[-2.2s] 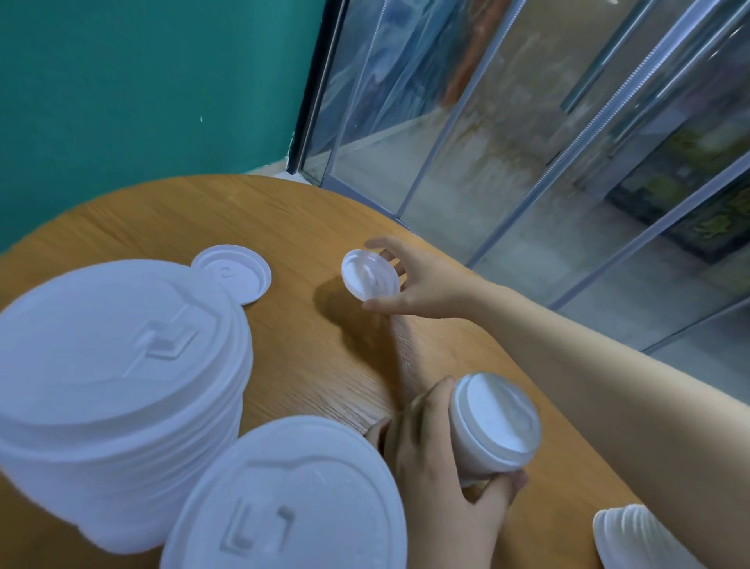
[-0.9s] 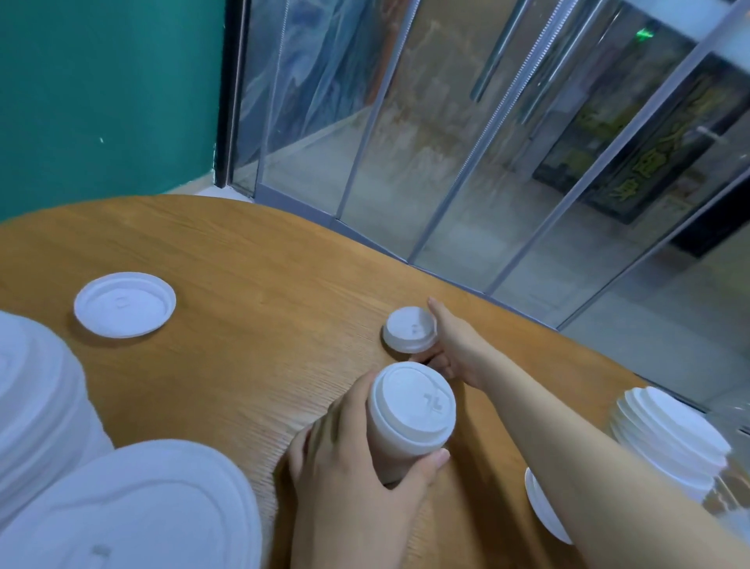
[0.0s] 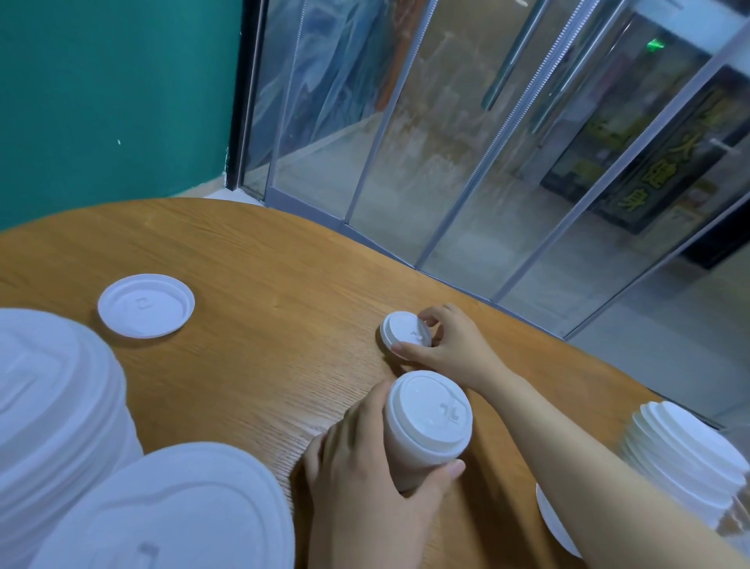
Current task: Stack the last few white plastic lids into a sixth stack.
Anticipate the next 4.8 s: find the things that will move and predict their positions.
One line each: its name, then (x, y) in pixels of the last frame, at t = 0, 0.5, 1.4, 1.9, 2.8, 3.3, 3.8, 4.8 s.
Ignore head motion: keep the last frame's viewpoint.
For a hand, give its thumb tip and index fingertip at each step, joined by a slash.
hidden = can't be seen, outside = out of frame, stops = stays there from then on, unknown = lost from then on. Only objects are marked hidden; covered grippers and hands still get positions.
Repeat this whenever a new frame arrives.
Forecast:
white plastic lid: (404, 333) (449, 380) (419, 407) (419, 407) (419, 407) (419, 407) (419, 407) hidden
white plastic lid: (145, 305) (145, 305) (145, 305) (145, 305) hidden hidden hidden (428, 374)
short stack of white lids: (425, 431) (422, 425) (421, 427) hidden hidden hidden hidden (416, 411)
right hand: (393, 345)/(415, 318) (452, 427)/(441, 347) (424, 375)/(401, 281) unknown

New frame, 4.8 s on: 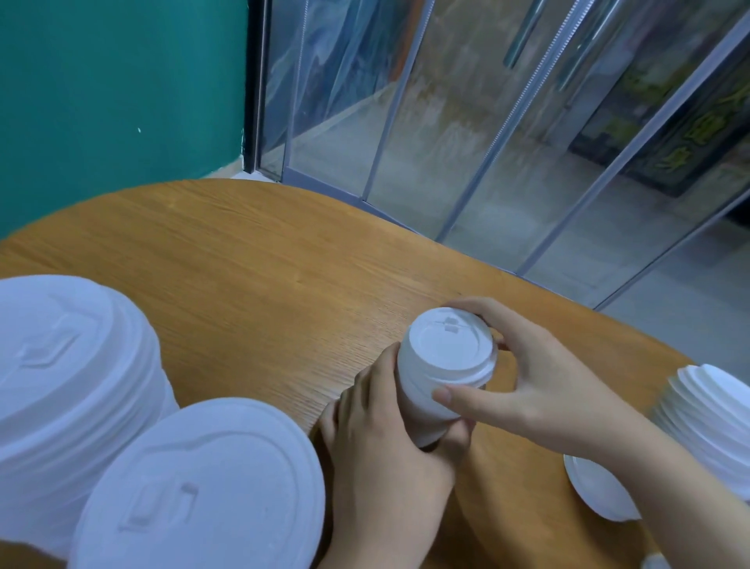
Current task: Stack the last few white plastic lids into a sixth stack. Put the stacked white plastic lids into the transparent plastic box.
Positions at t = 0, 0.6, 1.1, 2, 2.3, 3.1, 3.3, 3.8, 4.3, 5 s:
white plastic lid: (451, 343) (445, 363) (447, 368) (537, 561) stops
short stack of white lids: (439, 378) (436, 387) (433, 390) (468, 424) (491, 472) outside stops
left hand: (472, 422)/(409, 343) (473, 429)/(411, 339) (468, 436)/(409, 344) (469, 484)/(444, 393) (505, 550)/(469, 432) outside outside outside outside outside
right hand: (432, 396)/(438, 314) (452, 407)/(438, 320) (451, 399)/(438, 329) (512, 425)/(487, 404) (547, 496)/(527, 462) outside outside outside outside outside

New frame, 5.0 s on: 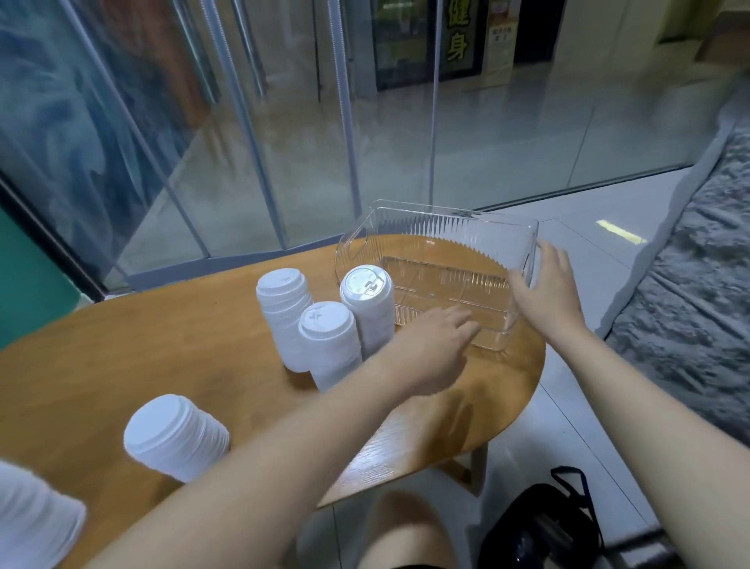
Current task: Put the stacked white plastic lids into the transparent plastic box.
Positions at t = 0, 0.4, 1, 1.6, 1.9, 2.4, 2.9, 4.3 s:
tall stack of white lids: (370, 309) (370, 309) (375, 316) (381, 303) (394, 251) (387, 207) (386, 219) (382, 212)
left hand: (460, 346)/(477, 314) (375, 283)/(378, 251) (377, 303)/(381, 266) (388, 285)/(395, 245) (401, 226)/(405, 180) (396, 180)/(394, 150) (391, 202)/(390, 179) (348, 278)/(348, 246)
right hand: (514, 269)/(532, 244) (425, 359)/(426, 339) (366, 370)/(378, 334) (379, 357)/(391, 318) (390, 316)/(406, 280) (382, 263)/(398, 235) (382, 266)/(395, 245) (396, 337)/(403, 305)

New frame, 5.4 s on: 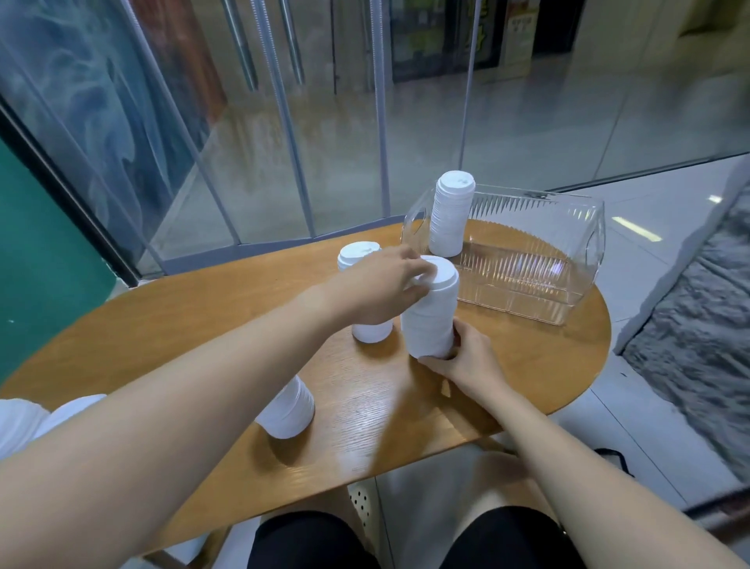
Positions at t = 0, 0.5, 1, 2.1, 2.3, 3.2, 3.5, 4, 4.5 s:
tall stack of white lids: (430, 307) (471, 243) (495, 213) (486, 222) stops
left hand: (425, 283)/(430, 275) (463, 218)/(470, 200) (499, 179)/(507, 168) (484, 199)/(494, 186) (480, 198)/(486, 188) (468, 175)/(471, 162) (410, 177)/(413, 160) (374, 295)/(379, 226) (371, 301)/(370, 238)
right hand: (419, 361)/(433, 329) (459, 296)/(478, 262) (477, 249)/(498, 232) (472, 256)/(489, 244) (469, 258)/(490, 246) (482, 251)/(498, 233) (445, 272)/(462, 262) (367, 348)/(403, 305) (358, 340)/(378, 311)

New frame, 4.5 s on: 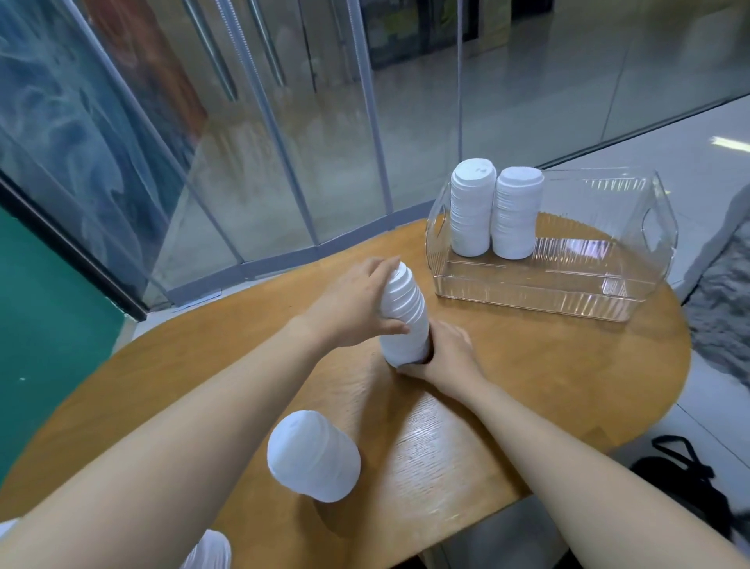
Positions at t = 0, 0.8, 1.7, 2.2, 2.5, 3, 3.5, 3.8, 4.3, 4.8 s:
tall stack of white lids: (404, 316) (441, 275) (572, 193) (573, 209) (562, 217) (561, 219) (565, 215) stops
left hand: (409, 327)/(396, 254) (445, 287)/(434, 219) (584, 179)/(592, 127) (579, 196)/(591, 153) (568, 203)/(581, 162) (567, 209)/(576, 171) (563, 193)/(577, 158) (554, 186)/(569, 149) (368, 374)/(368, 341) (314, 480)/(307, 425)
right hand: (397, 370)/(414, 332) (432, 337)/(458, 271) (554, 233)/(593, 200) (549, 245)/(585, 216) (544, 255)/(581, 222) (537, 255)/(571, 233) (548, 238)/(607, 205) (548, 231)/(600, 199) (408, 453)/(409, 390) (337, 512)/(335, 429)

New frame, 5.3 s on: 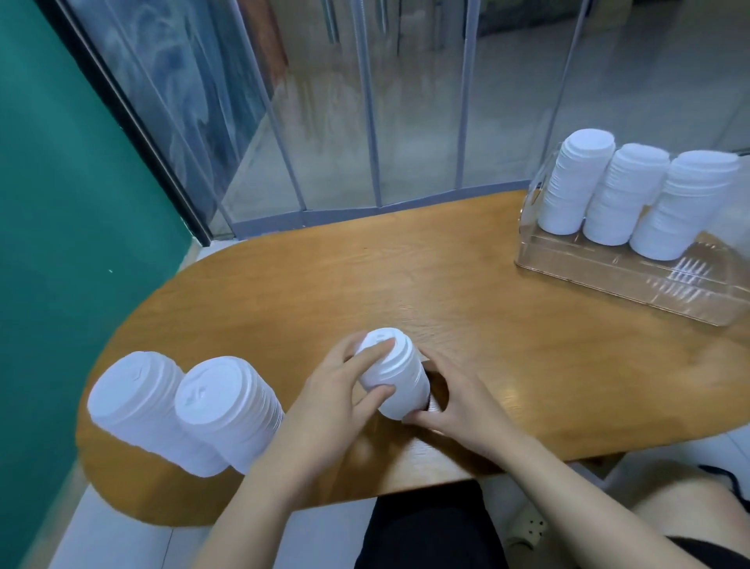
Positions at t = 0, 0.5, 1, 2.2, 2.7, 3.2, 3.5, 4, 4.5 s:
short stack of white lids: (395, 374) (511, 307) (600, 205) (544, 238) (554, 224) (542, 232) stops
tall stack of white lids: (231, 411) (231, 411) (231, 411) (231, 411) (231, 411) (231, 411) (231, 411) (248, 416) (252, 407)
left hand: (392, 384)/(395, 339) (517, 313)/(536, 265) (613, 195)/(638, 157) (557, 226)/(568, 203) (542, 220)/(571, 185) (271, 318)/(282, 283) (190, 407)/(191, 363) (230, 431)/(221, 382) (230, 417)/(226, 373)
right hand: (403, 420)/(410, 353) (507, 356)/(527, 293) (586, 242)/(623, 194) (554, 257)/(566, 239) (579, 233)/(593, 225) (407, 359)/(412, 336) (294, 450)/(297, 399) (271, 483)/(294, 408) (251, 488)/(267, 408)

